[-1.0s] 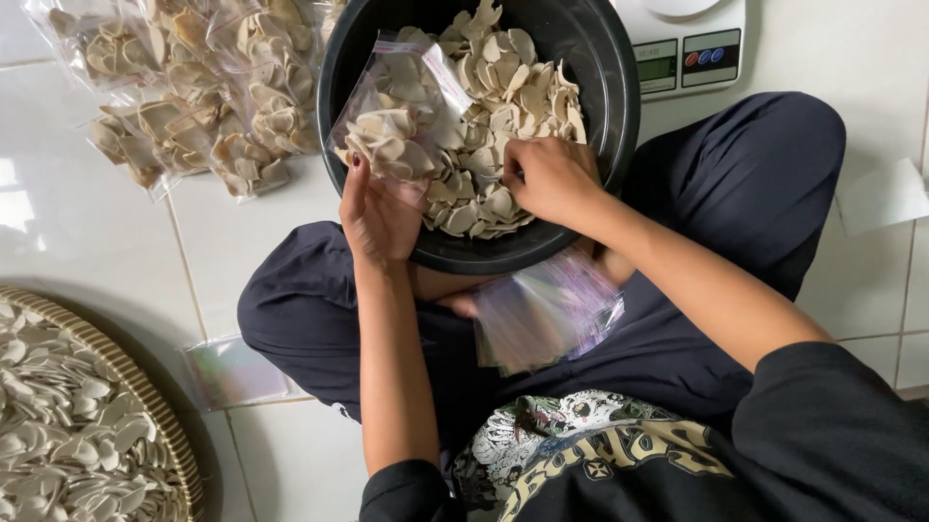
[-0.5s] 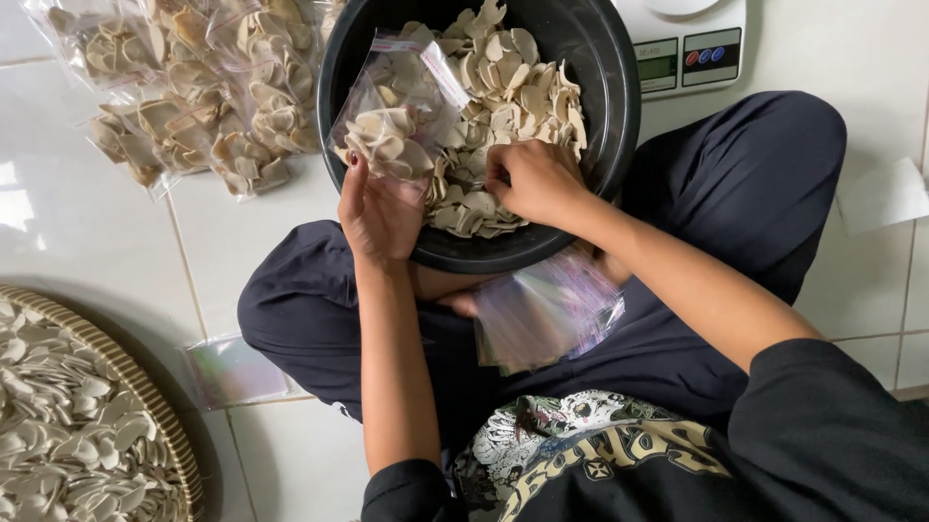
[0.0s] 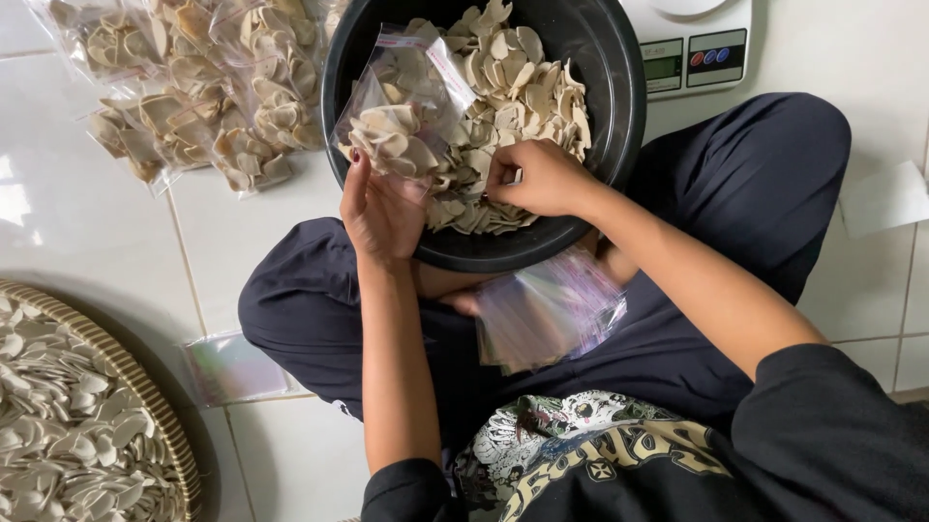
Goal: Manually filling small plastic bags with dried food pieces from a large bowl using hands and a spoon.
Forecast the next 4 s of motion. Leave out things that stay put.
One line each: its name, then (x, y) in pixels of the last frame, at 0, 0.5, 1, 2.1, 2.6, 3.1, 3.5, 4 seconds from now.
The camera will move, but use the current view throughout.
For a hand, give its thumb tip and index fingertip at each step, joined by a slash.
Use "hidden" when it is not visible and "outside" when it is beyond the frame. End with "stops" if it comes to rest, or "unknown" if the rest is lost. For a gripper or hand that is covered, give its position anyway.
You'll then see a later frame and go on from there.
clear zip bag of dried chips: (402, 112) (403, 107) (413, 118) (376, 106) (380, 107) (404, 109) (427, 134) (388, 134)
metal spoon: hidden (525, 149) (479, 55) (465, 175) (501, 179) (570, 98) (485, 116) (511, 70)
left hand: (351, 149)/(383, 121) (363, 151)/(382, 113) (373, 155)/(380, 126) (324, 150)/(354, 110) (328, 151)/(362, 114) (369, 151)/(378, 112) (401, 165)/(397, 109) (357, 165)/(374, 114)
right hand: (480, 194)/(493, 190) (561, 154)/(560, 148) (522, 58)/(544, 66) (488, 178)/(501, 185) (503, 180)/(514, 178) (600, 98)/(603, 98) (501, 103)/(516, 114) (547, 95)/(553, 95)

